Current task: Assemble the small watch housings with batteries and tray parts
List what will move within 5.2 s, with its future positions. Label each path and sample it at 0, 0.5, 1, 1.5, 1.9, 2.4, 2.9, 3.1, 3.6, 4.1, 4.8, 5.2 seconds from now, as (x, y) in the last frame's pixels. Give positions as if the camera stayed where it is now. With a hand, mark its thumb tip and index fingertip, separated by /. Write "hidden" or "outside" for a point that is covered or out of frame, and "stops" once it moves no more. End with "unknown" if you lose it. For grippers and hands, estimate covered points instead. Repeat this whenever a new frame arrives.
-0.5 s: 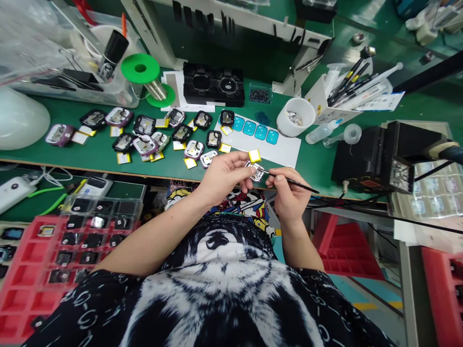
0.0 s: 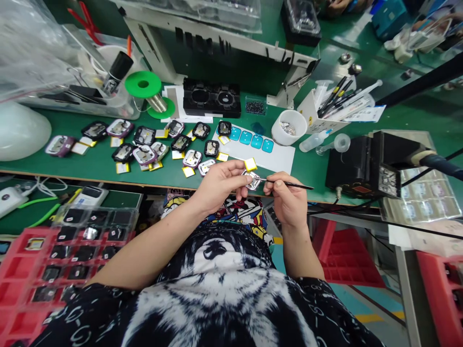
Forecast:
purple watch housing with yellow battery: (252, 180) (252, 180) (254, 192) (252, 190) (252, 193) (253, 181) stops
black tweezers: (287, 184) (308, 182) (269, 193) (270, 199) (270, 204) (301, 177) (291, 190) (289, 195) (287, 194) (288, 188) (282, 206) (282, 206)
left hand: (258, 179)/(252, 172) (257, 182)/(253, 179) (262, 184)/(252, 182) (261, 187)/(252, 183) (261, 187)/(252, 183) (258, 181)/(251, 177) (261, 181)/(252, 173) (260, 180)/(252, 172) (261, 182)/(255, 175) (260, 183)/(256, 176) stops
right hand: (274, 181)/(269, 179) (294, 178)/(282, 184) (258, 188)/(253, 188) (252, 199)/(254, 191) (254, 199)/(255, 193) (295, 179)/(282, 174) (277, 188)/(278, 181) (274, 191)/(274, 186) (273, 190)/(270, 186) (275, 184)/(270, 185) (268, 201)/(266, 193) (269, 201)/(266, 193)

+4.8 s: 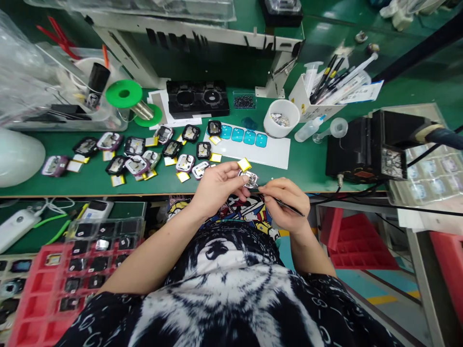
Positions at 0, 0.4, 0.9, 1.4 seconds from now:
black tweezers: (279, 201) (279, 202) (284, 197) (284, 193)
right hand: (265, 197)/(260, 190) (266, 197)/(261, 190) (271, 193)/(268, 187) (271, 187)/(265, 184)

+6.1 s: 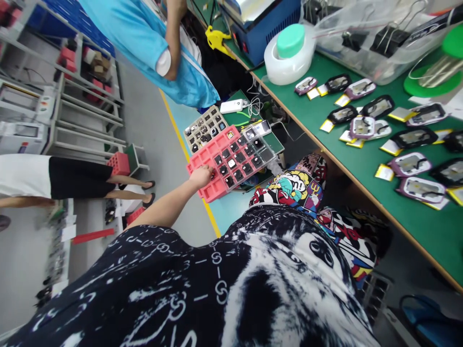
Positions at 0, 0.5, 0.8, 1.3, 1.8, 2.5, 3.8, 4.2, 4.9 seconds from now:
black tweezers: hidden hidden hidden outside (453, 324) (440, 294) (440, 294) (444, 306) (387, 272)
purple watch housing with yellow battery: (211, 173) (250, 154) (360, 226) (375, 238) (373, 231) (374, 235) (363, 239) (359, 237) (360, 242)
left hand: (215, 177)/(212, 174) (252, 159)/(249, 156) (369, 236)/(362, 221) (387, 245)/(381, 241) (376, 253)/(385, 224) (380, 258)/(389, 228) (374, 252)/(373, 237) (381, 242)/(366, 235) (365, 258)/(372, 244)

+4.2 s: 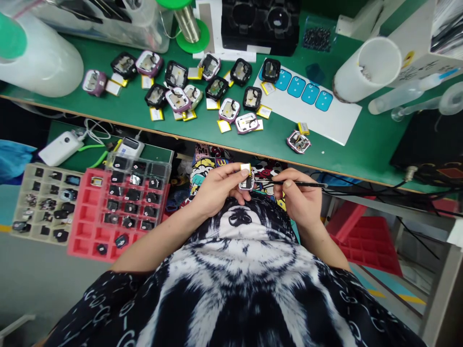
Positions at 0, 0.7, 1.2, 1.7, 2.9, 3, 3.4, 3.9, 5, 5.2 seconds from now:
black tweezers: (291, 183) (271, 187) (271, 198) (266, 201) (282, 179) (277, 179) (275, 177) (274, 173) (268, 173) (268, 173)
purple watch housing with yellow battery: (246, 180) (250, 182) (250, 179) (249, 177) (251, 184) (252, 188) (254, 190) (253, 189) (248, 189) (248, 189)
purple watch housing with yellow battery: (177, 99) (177, 99) (177, 99) (177, 99) (177, 99) (177, 99) (177, 99) (177, 99) (173, 97) (157, 101)
left hand: (253, 174)/(251, 173) (258, 190)/(258, 176) (254, 185)/(257, 173) (251, 183)/(254, 169) (255, 191)/(262, 172) (256, 195)/(265, 174) (230, 172)/(232, 162) (161, 104)/(158, 100) (181, 101)/(173, 91) (166, 104)/(160, 95)
right hand: (282, 179)/(275, 180) (260, 182)/(256, 180) (257, 193)/(252, 192) (255, 197)/(248, 195) (274, 176)/(267, 180) (263, 179)/(259, 179) (260, 178)/(262, 183) (258, 176)/(261, 182) (253, 175)/(256, 183) (253, 175)/(256, 182)

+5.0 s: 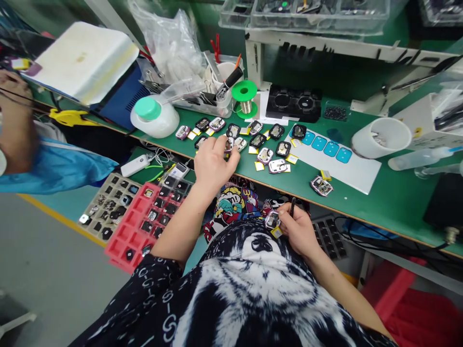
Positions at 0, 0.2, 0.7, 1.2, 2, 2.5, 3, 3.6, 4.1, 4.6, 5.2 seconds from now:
purple watch housing with yellow battery: (272, 221) (271, 221) (271, 220) (271, 219) (272, 219) (273, 220) (273, 220) (273, 221) (272, 217) (267, 212) (261, 208)
purple watch housing with yellow battery: (227, 145) (217, 146) (221, 141) hidden hidden (216, 146) stops
left hand: (232, 148)/(227, 141) (222, 149)/(219, 143) (226, 141)/(227, 133) (229, 135)/(236, 130) (244, 146)/(243, 143) (257, 147)/(260, 147) (264, 164)/(270, 162) (275, 177)/(278, 173) (259, 204)/(261, 202) (266, 210)/(269, 201) (264, 212)/(268, 204)
right hand: (278, 209)/(279, 217) (278, 208)/(279, 216) (277, 208)/(278, 217) (278, 208)/(279, 217) (279, 208)/(280, 217) (280, 209)/(280, 217) (278, 210)/(280, 219) (279, 210)/(280, 218) (281, 206)/(282, 215) (270, 203)/(271, 211) (287, 208)/(277, 214)

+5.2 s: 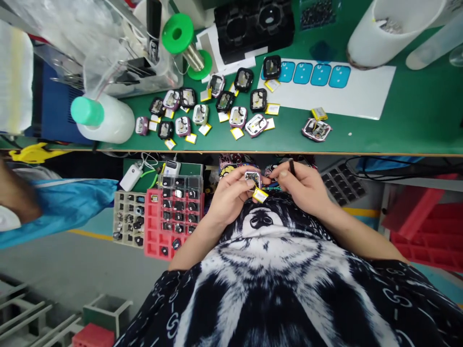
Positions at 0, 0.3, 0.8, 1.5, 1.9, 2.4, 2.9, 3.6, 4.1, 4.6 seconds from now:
black tweezers: (292, 170) (313, 188) (288, 192) (293, 188) (298, 184) (311, 182) (297, 192) (302, 169) stops
purple watch housing with yellow battery: (252, 179) (253, 178) (250, 176) (251, 174) (248, 174) (259, 179) (259, 179) (263, 185) stops
left hand: (256, 182)/(259, 173) (255, 179)/(259, 169) (258, 179)/(255, 165) (260, 180)/(256, 166) (257, 179)/(256, 166) (266, 184)/(267, 171) (265, 185)/(268, 171) (271, 191)/(273, 178) (268, 191)/(272, 177) (265, 178)/(271, 179)
right hand: (279, 170)/(273, 180) (316, 182)/(283, 176) (272, 193)/(263, 183) (275, 188)/(267, 181) (282, 185)/(275, 180) (288, 181)/(284, 184) (279, 189)/(272, 186) (284, 173)/(282, 175) stops

